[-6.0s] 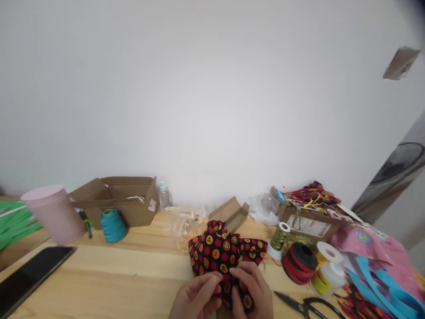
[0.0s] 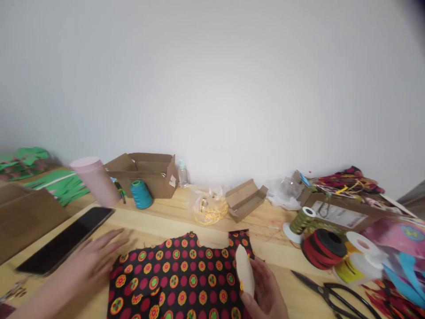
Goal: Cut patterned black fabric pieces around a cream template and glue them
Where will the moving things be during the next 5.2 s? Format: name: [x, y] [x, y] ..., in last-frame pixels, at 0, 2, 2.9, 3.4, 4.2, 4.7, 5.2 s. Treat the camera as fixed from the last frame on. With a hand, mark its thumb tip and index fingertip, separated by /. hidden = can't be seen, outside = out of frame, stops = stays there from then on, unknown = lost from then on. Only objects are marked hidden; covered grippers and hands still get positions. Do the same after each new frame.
black patterned fabric: [183, 279] [201, 276] [204, 273] [205, 272] [174, 253] [204, 258] [204, 258]
cream template: [244, 271] [269, 282] [256, 235] [291, 227] [234, 262] [231, 260] [214, 246]
fabric-covered piece with yellow loop: hidden hidden hidden [296, 243] hidden hidden [223, 249]
left hand: [121, 252]/[133, 241] [177, 273]/[189, 245] unknown
right hand: [247, 290]/[255, 261] outside/[283, 275] [263, 243]/[260, 229] [321, 270]/[305, 230] [236, 298]/[241, 248] [224, 290]/[234, 244] [228, 257]/[229, 246]

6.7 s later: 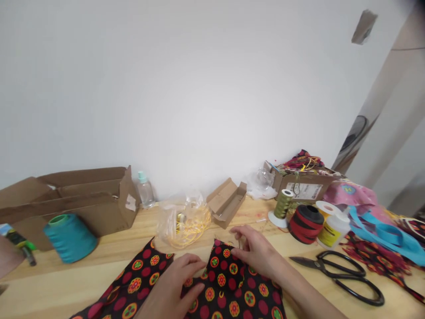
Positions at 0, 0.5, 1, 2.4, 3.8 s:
left hand: [199, 282]/[209, 268] [199, 282]/[209, 269] [200, 283]/[213, 268] [199, 288]/[212, 276] [200, 285]/[212, 274]
right hand: [236, 250]/[230, 232] [236, 306]/[224, 242] [246, 302]/[218, 242] [219, 292]/[229, 241] [224, 287]/[227, 243]

